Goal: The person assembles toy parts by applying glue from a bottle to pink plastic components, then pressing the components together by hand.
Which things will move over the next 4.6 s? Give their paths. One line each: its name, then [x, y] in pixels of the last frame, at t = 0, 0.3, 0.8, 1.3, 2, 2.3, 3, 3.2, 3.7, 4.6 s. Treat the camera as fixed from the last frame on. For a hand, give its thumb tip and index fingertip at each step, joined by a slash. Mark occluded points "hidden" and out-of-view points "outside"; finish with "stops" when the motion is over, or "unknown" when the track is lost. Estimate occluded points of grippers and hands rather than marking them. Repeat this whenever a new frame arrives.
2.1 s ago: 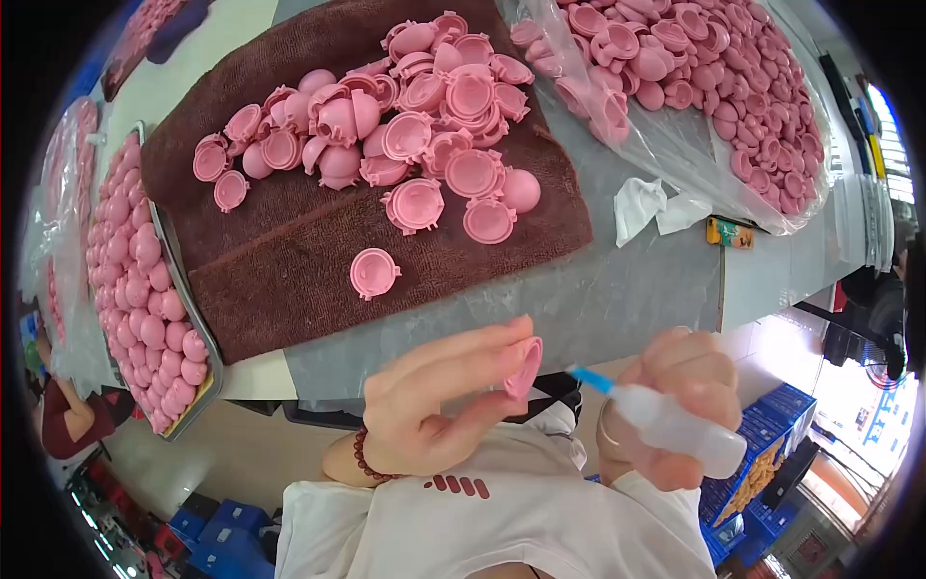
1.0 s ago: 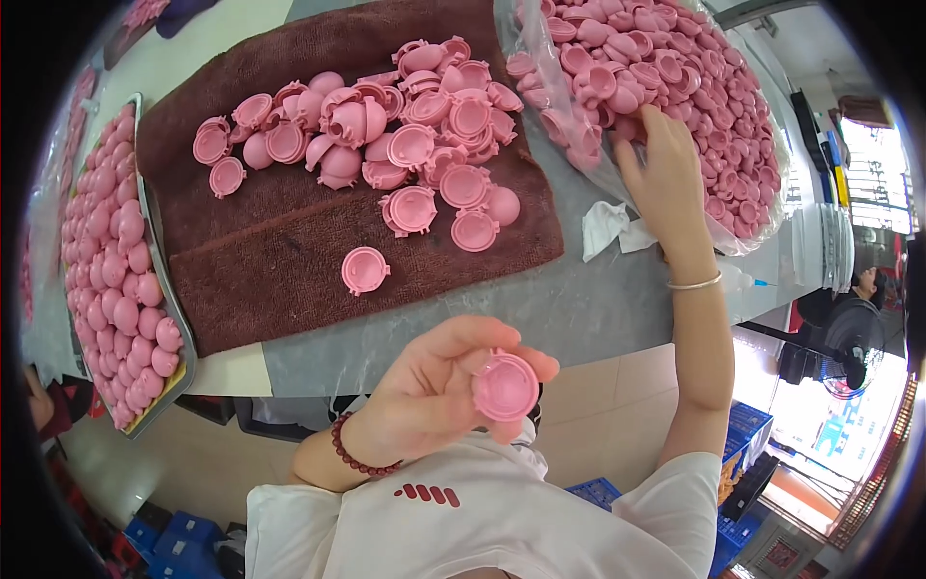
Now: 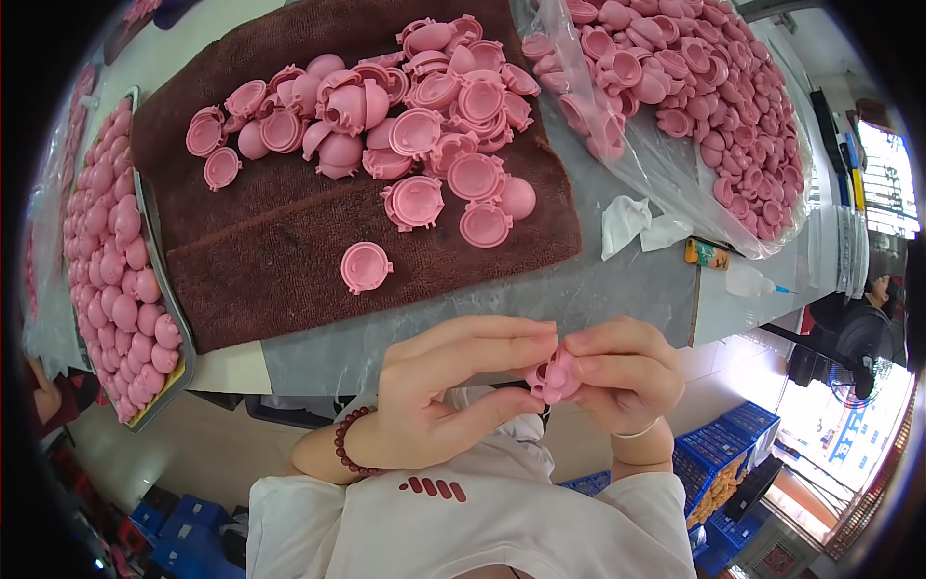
glue bottle with blue nozzle: [748, 281] [748, 281] [748, 281] [748, 281] [750, 281] [729, 314] [656, 305] [652, 303] [680, 310] [658, 445]
pink plastic half-shell: [541, 379] [542, 370] [539, 370] [530, 387] [505, 384] [504, 383] [212, 344] [74, 300] hidden hidden
pink plastic domed cap: [561, 373] [556, 361] [545, 377] [534, 396] [505, 384] [504, 383] [212, 344] [74, 300] hidden hidden
pink plastic half-shell: [365, 266] [365, 266] [365, 266] [365, 266] [365, 266] [365, 266] [365, 266] [365, 266] [394, 321] [537, 384]
left hand: [528, 401]/[540, 343] [536, 406]/[549, 335] [550, 425]/[553, 330] [544, 445]/[552, 364] [460, 426]/[530, 351] [475, 420]/[517, 368] [264, 368]/[221, 310] [78, 285]/[54, 281] [405, 329]/[412, 310] [524, 436]/[512, 348]
right hand: [550, 388]/[566, 362] [550, 372]/[567, 353] [532, 399]/[553, 387] [579, 383]/[588, 385] [738, 273]/[751, 259] [727, 307]/[723, 283] [653, 302]/[640, 275] [646, 301]/[637, 272] [683, 315]/[677, 247] [639, 516]/[630, 410]

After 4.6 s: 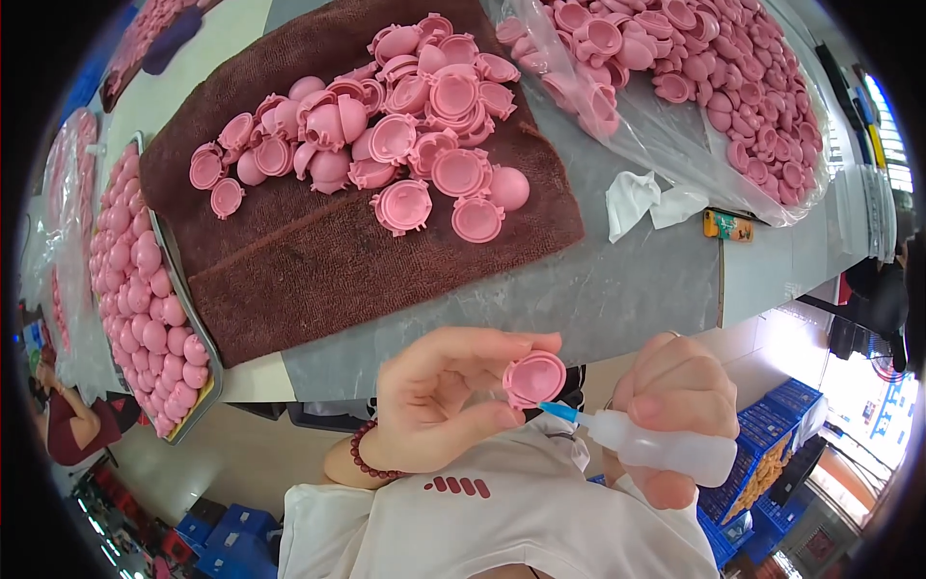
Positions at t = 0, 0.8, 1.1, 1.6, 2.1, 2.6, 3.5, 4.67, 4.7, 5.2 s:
glue bottle with blue nozzle: [660, 446] [670, 405] [664, 403] [783, 255] [771, 255] [771, 255] [771, 255] [771, 255] [771, 255] [766, 287]
pink plastic half-shell: [534, 379] [529, 385] [524, 371] [490, 394] [502, 382] [500, 375] [543, 380] [478, 389] [476, 390] [475, 418]
pink plastic domed cap: [673, 87] [673, 87] [673, 87] [673, 87] [657, 73] [635, 175] [558, 373] [475, 391] [473, 392] [474, 418]
left hand: [528, 434]/[510, 343] [520, 445]/[514, 348] [520, 409]/[521, 348] [471, 420]/[477, 335] [504, 430]/[495, 353] [497, 424]/[490, 333] [539, 400]/[546, 350] [451, 440]/[522, 346] [425, 435]/[519, 341] [468, 485]/[499, 393]
right hand: [644, 521]/[636, 405] [697, 493]/[655, 368] [681, 494]/[643, 361] [783, 261]/[800, 250] [685, 121]/[684, 89] [588, 314]/[577, 295] [559, 384]/[568, 338] [779, 278]/[810, 279] [781, 271]/[813, 273] [772, 279]/[773, 261]

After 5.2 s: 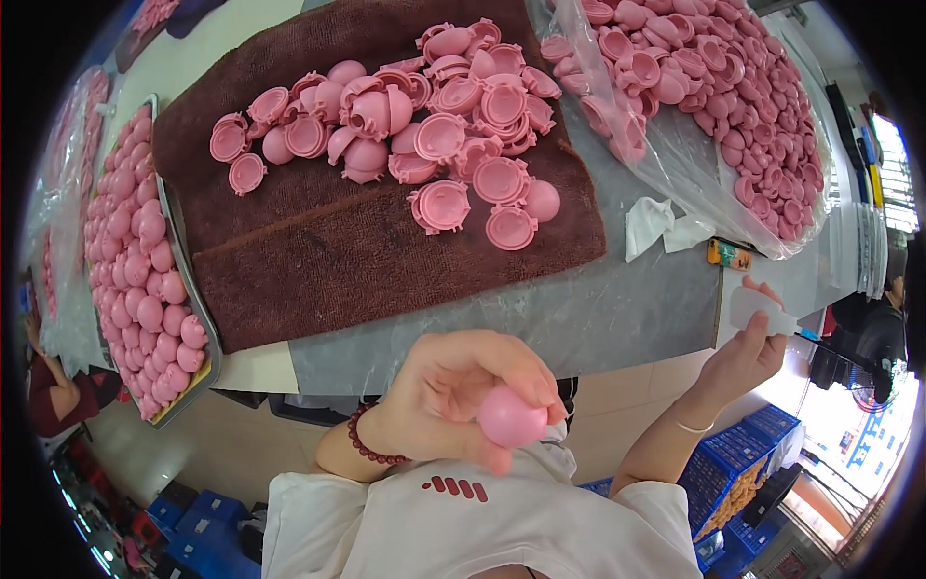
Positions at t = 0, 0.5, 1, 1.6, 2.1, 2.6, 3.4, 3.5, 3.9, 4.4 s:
glue bottle with blue nozzle: [761, 313] [676, 311] [676, 315] [687, 324] [629, 398] [684, 439] [665, 432] [675, 431] [666, 428] [744, 351]
pink plastic half-shell: [512, 415] [519, 435] [99, 306] hidden hidden hidden hidden hidden hidden hidden
pink plastic domed cap: [512, 415] [515, 440] [105, 301] hidden hidden hidden hidden hidden hidden hidden
pink plastic half-shell: [227, 140] [227, 140] [227, 140] [263, 190] [553, 380] [549, 379] [549, 379] [550, 381] [542, 382] [536, 379]
left hand: [498, 481]/[530, 392] [537, 460]/[536, 406] [105, 283]/[83, 276] [255, 215]/[254, 202] [546, 394]/[561, 342] [517, 420]/[522, 334] [524, 431]/[511, 330] [522, 440]/[512, 336] [518, 428]/[518, 352] [509, 420]/[519, 373]
right hand: [766, 306]/[767, 290] [665, 317]/[674, 282] [674, 319]/[676, 281] [685, 333]/[688, 292] [630, 440]/[621, 348] [658, 501]/[677, 414] [641, 506]/[647, 390] [660, 509]/[667, 393] [645, 507]/[655, 387] [750, 377]/[768, 318]

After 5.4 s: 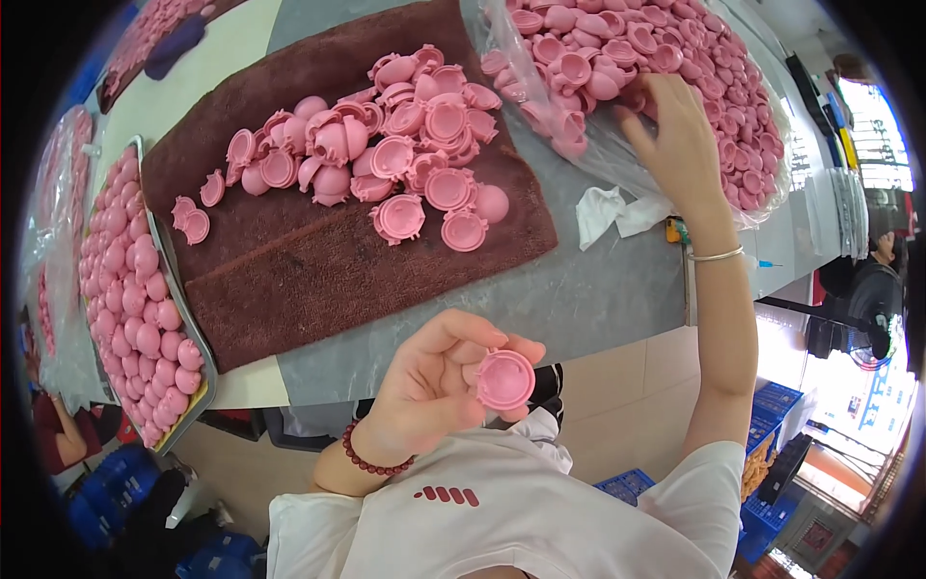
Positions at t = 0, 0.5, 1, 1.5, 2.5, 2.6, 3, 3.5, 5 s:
glue bottle with blue nozzle: [751, 263] [751, 263] [751, 263] [751, 263] [751, 263] [751, 263] [751, 263] [732, 276] [639, 285]
pink plastic half-shell: [503, 381] [492, 379] [495, 369] [498, 358] [511, 372] [508, 373] [473, 380] [477, 400] [485, 397]
pink plastic domed cap: [632, 98] [636, 190] [556, 298] [551, 301] [520, 378] [515, 379] [476, 383] [477, 400] [488, 400]
left hand: [471, 421]/[494, 335] [478, 424]/[482, 340] [474, 404]/[484, 326] [473, 386]/[487, 320] [518, 409]/[518, 344] [521, 424]/[515, 347] [451, 425]/[491, 356] [470, 466]/[493, 386] [519, 453]/[493, 365]
right hand: [632, 112]/[645, 85] [658, 206]/[650, 182] [580, 307]/[574, 266] [562, 317]/[560, 282] [540, 382]/[544, 375] [552, 384]/[565, 378] [760, 271]/[786, 270] [736, 260]/[736, 250] [637, 294]/[631, 256]

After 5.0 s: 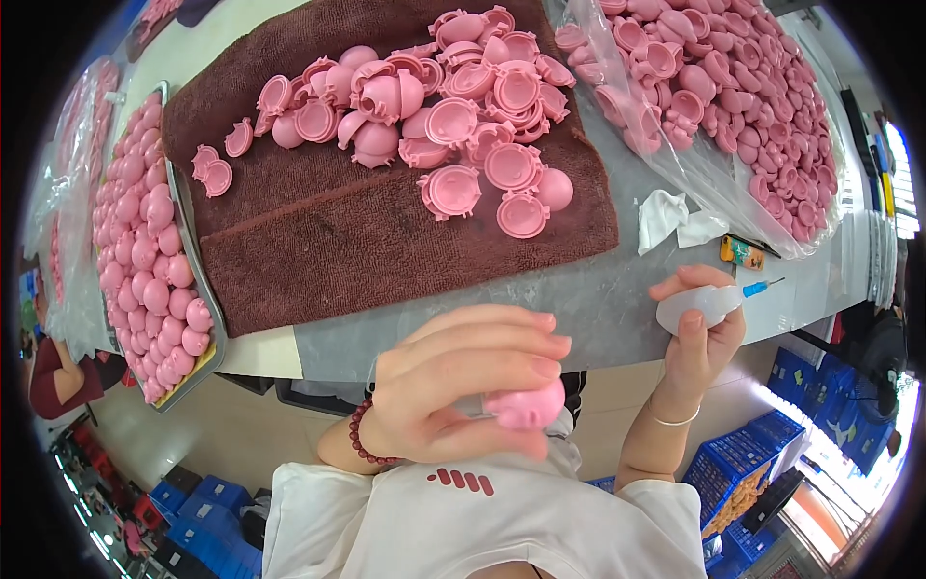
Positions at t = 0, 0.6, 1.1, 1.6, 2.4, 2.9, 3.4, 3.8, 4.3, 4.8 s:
glue bottle with blue nozzle: [699, 307] [694, 318] [692, 311] [706, 333] [682, 393] [672, 447] [678, 438] [678, 425] [737, 357] [772, 307]
pink plastic half-shell: [525, 404] [463, 375] hidden hidden hidden hidden hidden hidden hidden hidden
pink plastic domed cap: [528, 408] [464, 378] hidden hidden hidden hidden hidden hidden hidden hidden
pink plastic half-shell: [217, 177] [217, 177] [217, 177] [435, 310] [535, 350] [546, 363] [547, 368] [544, 372] [527, 346] [535, 378]
left hand: [549, 466]/[541, 372] [489, 410]/[458, 343] [213, 233]/[190, 196] [448, 329]/[436, 286] [516, 374]/[522, 273] [530, 406]/[514, 312] [519, 410]/[523, 317] [514, 426]/[529, 335] [517, 374]/[524, 338] [506, 404]/[520, 327]
right hand: [692, 314]/[688, 270] [696, 319]/[693, 272] [691, 311]/[686, 264] [721, 349]/[707, 276] [687, 415]/[688, 315] [650, 543]/[653, 407] [668, 537]/[653, 399] [656, 515]/[669, 379] [733, 394]/[764, 318] [807, 313]/[831, 327]

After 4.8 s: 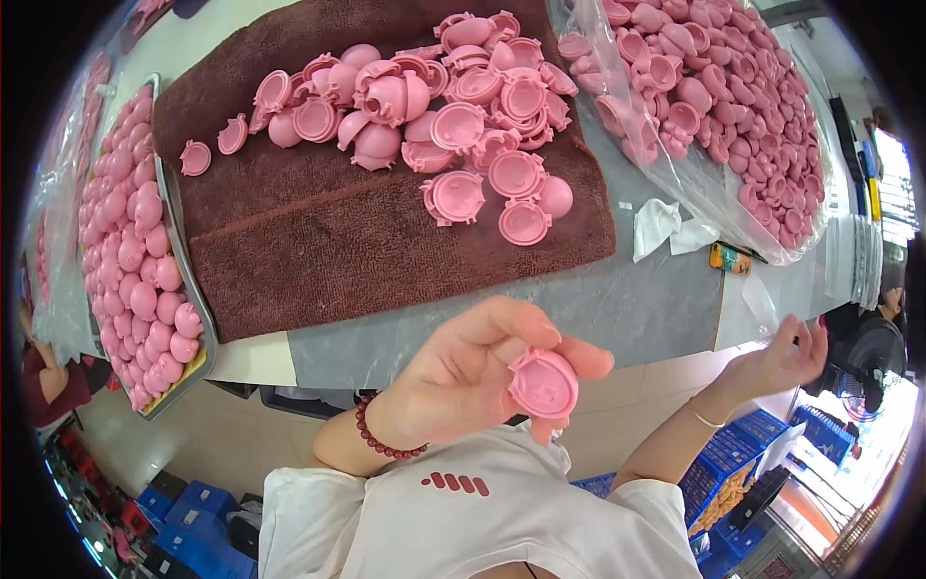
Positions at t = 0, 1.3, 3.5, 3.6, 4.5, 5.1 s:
glue bottle with blue nozzle: [760, 303] [760, 303] [760, 303] [760, 303] [760, 309] [690, 324]
pink plastic half-shell: [543, 386] [514, 405] [546, 368] [544, 364] [546, 382] [516, 398]
pink plastic domed cap: hidden hidden [560, 364] [558, 360] [545, 385] [511, 397]
left hand: [513, 412]/[525, 336] [449, 420]/[491, 335] [534, 390]/[539, 330] [534, 387]/[540, 330] [537, 402]/[550, 345] [491, 450]/[538, 364]
right hand: [792, 315]/[816, 327] [872, 336]/[872, 320] [556, 372]/[575, 334] [556, 371]/[576, 332] [751, 309]/[776, 302] [700, 346]/[664, 285]

